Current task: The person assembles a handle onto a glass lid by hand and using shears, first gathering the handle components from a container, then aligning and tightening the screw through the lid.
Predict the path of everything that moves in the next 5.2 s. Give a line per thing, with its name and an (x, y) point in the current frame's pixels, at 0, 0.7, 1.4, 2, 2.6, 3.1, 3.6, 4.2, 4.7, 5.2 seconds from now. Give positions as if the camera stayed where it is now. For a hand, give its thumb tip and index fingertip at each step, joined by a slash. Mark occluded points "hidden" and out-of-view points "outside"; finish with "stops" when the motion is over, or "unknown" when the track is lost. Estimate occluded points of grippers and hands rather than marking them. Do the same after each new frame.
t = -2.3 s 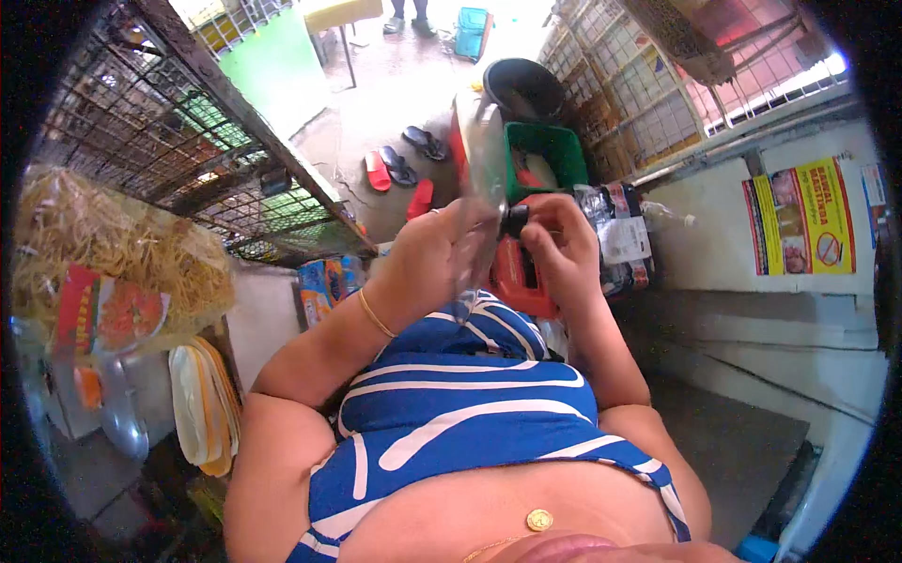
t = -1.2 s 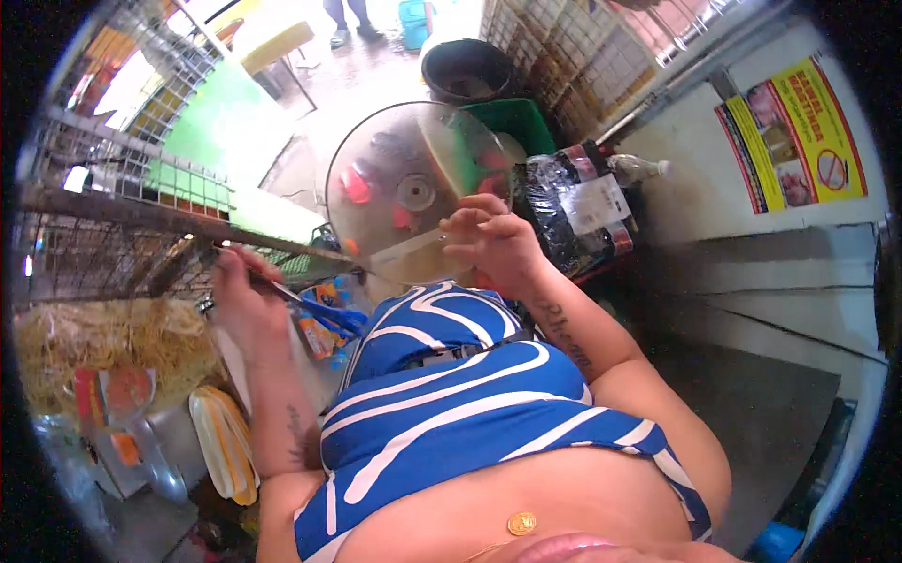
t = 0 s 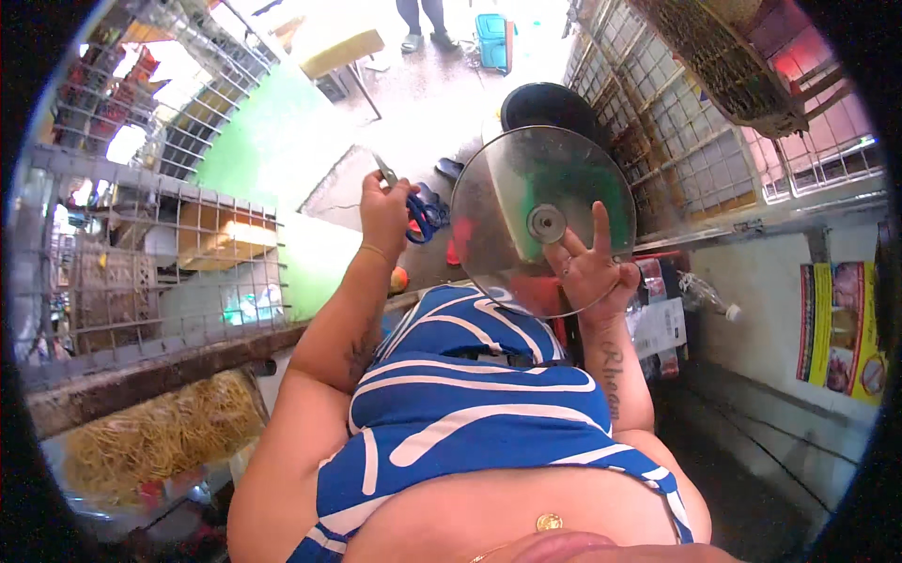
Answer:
round glass lid: (544, 221) (554, 105) (498, 54) (526, 78) (524, 79) (482, 41) (448, 19) (435, 4) outside outside
blue-handled scissors: (410, 201) (499, 106) (464, 39) (480, 53) (482, 55) (440, 24) (412, 5) (393, 19) (416, 17) (401, 13)
round metal knob base: (545, 222) (555, 105) (499, 55) (525, 78) (523, 79) (482, 41) (447, 19) (435, 4) outside outside
left hand: (408, 183)/(398, 174) (487, 114)/(509, 102) (453, 44)/(473, 35) (478, 58)/(499, 61) (481, 57)/(501, 63) (442, 27)/(462, 30) (420, 13)/(436, 14) (404, 16)/(410, 23) (420, 18)/(433, 18) (417, 7)/(424, 6)
right hand: (634, 273)/(596, 202) (618, 141)/(589, 103) (528, 76)/(519, 63) (539, 104)/(546, 89) (534, 97)/(540, 89) (502, 50)/(501, 47) (457, 21)/(463, 24) (432, 5)/(451, 10) outside/(454, 2) outside

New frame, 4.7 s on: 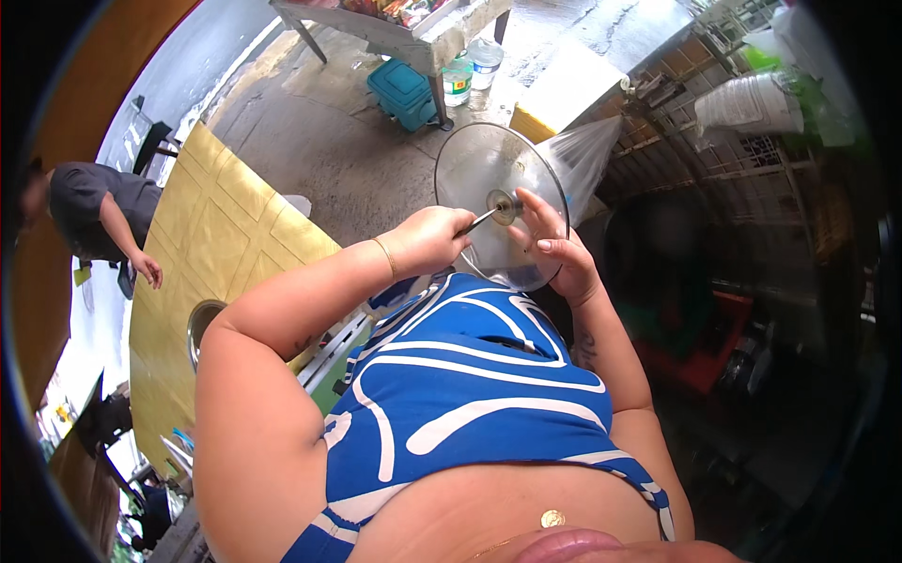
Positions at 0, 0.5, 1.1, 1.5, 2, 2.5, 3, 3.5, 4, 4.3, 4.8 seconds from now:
round glass lid: (502, 205) (473, 189) (309, 245) (288, 254) (289, 249) (292, 258) (293, 260) (293, 259) (289, 259) stops
blue-handled scissors: (451, 236) (432, 252) (355, 335) (324, 334) (293, 333) (297, 350) (303, 346) (304, 344) (290, 337) (273, 329) (265, 324)
round metal knob base: (502, 207) (476, 188) (310, 242) (289, 253) (289, 248) (294, 254) (293, 258) (293, 258) (290, 256) stops
left hand: (469, 242)/(477, 220) (449, 225)/(451, 209) (335, 260)/(338, 258) (304, 270)/(298, 264) (294, 273)/(296, 264) (288, 261)/(282, 255) (302, 275)/(301, 273) (303, 275)/(304, 277) (291, 272)/(296, 274) (283, 269)/(286, 273) (285, 277)/(287, 269)
right hand: (550, 249)/(519, 192) (536, 204)/(480, 166) (349, 232)/(306, 224) (299, 229)/(284, 239) (291, 212)/(282, 236) (291, 222)/(287, 246) (292, 217)/(286, 246) (292, 221)/(285, 248) (292, 222)/(285, 248) stops

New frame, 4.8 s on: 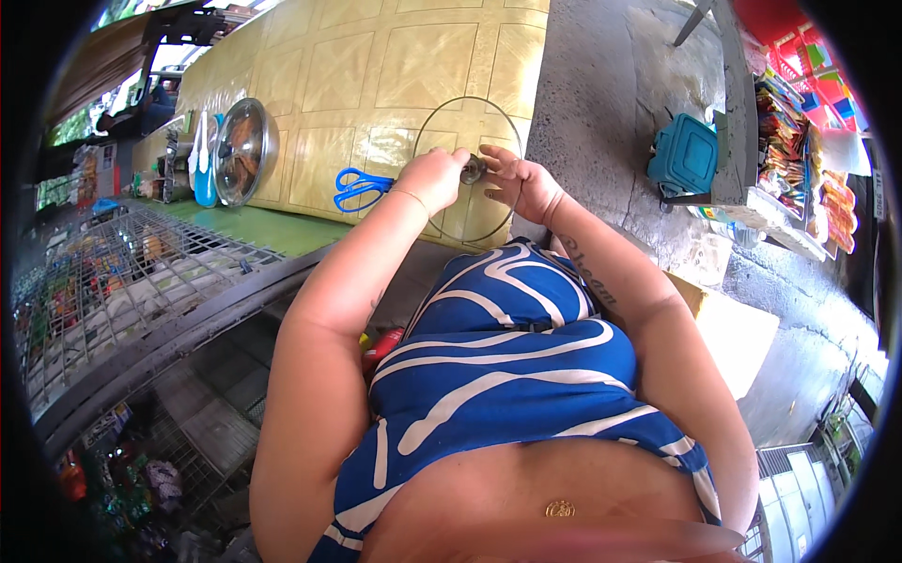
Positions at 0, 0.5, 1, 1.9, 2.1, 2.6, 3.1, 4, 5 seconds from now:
blue-handled scissors: (385, 184) (384, 166) (370, 192) (384, 166) (383, 175) hidden hidden hidden hidden
left hand: (446, 178)/(454, 172) (451, 166)/(453, 166) (447, 176)/(457, 170) (453, 165)/(452, 167) (460, 159)/(456, 160) (459, 175)/(452, 172) (460, 172)/(452, 173) (461, 169)/(456, 174) (463, 159)/(457, 167)

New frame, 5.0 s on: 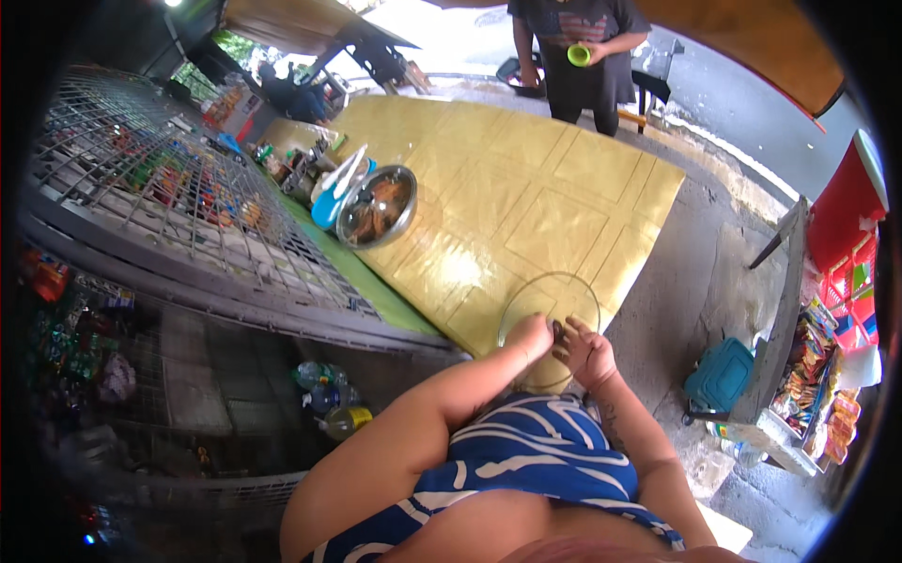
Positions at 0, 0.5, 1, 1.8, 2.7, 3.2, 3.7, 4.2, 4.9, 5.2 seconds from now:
blue-handled scissors: hidden (454, 331) (470, 315) stops
left hand: (551, 322)/(542, 326) (519, 292)/(505, 269) (558, 328)/(555, 330) (550, 322)/(542, 322) (543, 323)/(536, 322) (539, 325)/(534, 324) (540, 328)/(536, 324) (548, 331)/(541, 325) stops
right hand: (585, 335)/(565, 317) (594, 342)/(575, 324) (594, 339)/(576, 320) (576, 327)/(562, 314) (568, 321)/(551, 312) (569, 322)/(551, 315) (570, 328)/(554, 316) (583, 335)/(562, 322) stops

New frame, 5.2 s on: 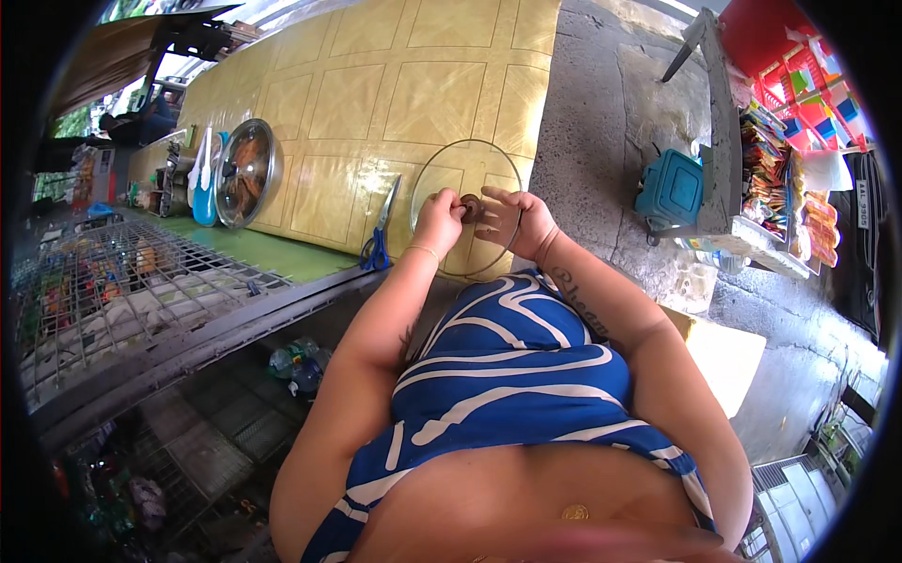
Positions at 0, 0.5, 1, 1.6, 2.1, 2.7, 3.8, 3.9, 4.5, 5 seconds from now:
round glass lid: (467, 207) (466, 207) (466, 205) (466, 204) (461, 199) (434, 189) (424, 194) (421, 196) (435, 170) (453, 131)
round metal knob base: (469, 208) (471, 208) (472, 204) (472, 201) (472, 199) (460, 206) (402, 183) stops
left hand: (465, 201)/(457, 204) (469, 197)/(459, 203) (469, 199)/(457, 204) (459, 197)/(448, 207) (455, 189)/(443, 200) (439, 193)/(440, 192) (454, 235)/(449, 218) (440, 215)/(430, 199) (472, 184)/(465, 185) (492, 156)/(485, 162)
right hand: (508, 198)/(480, 190) (506, 194)/(479, 190) (508, 197)/(481, 190) (505, 196)/(481, 189) (504, 199)/(480, 190) (483, 226)/(483, 189) (472, 188)/(474, 180) (470, 195)/(473, 180) (492, 180)/(490, 156) (509, 143)/(502, 122)

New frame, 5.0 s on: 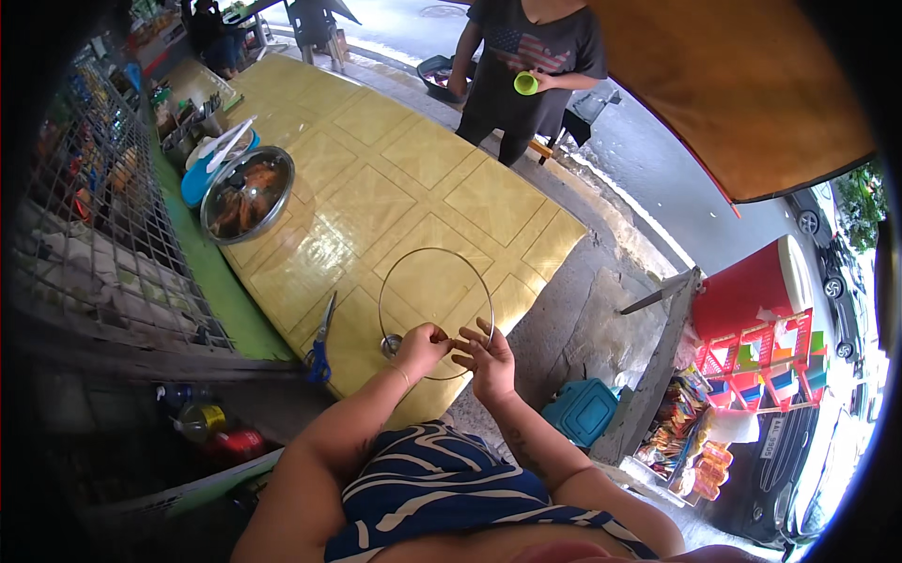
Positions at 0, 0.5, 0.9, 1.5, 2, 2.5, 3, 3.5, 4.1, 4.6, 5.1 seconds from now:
round glass lid: (437, 312) (466, 291) (460, 284) (460, 284) (460, 284) hidden hidden hidden hidden hidden hidden
black lid knob: hidden hidden (398, 374) (379, 381) hidden hidden hidden hidden hidden hidden hidden
round metal knob base: (392, 345) (392, 345) (392, 345) hidden hidden outside outside hidden hidden hidden hidden
left hand: (452, 342)/(444, 344) (446, 345)/(441, 349) (343, 400)/(338, 398) (347, 414)/(362, 411) (322, 466)/(330, 460) outside outside outside outside outside outside
right hand: (473, 343)/(477, 322) (502, 317)/(512, 300) (480, 337)/(485, 333) (377, 383)/(375, 366) (339, 499)/(322, 500) (317, 504)/(313, 501) (306, 445)/(307, 439) (307, 505)/(308, 507) (313, 521)/(309, 515) (209, 552)/(198, 551) unknown

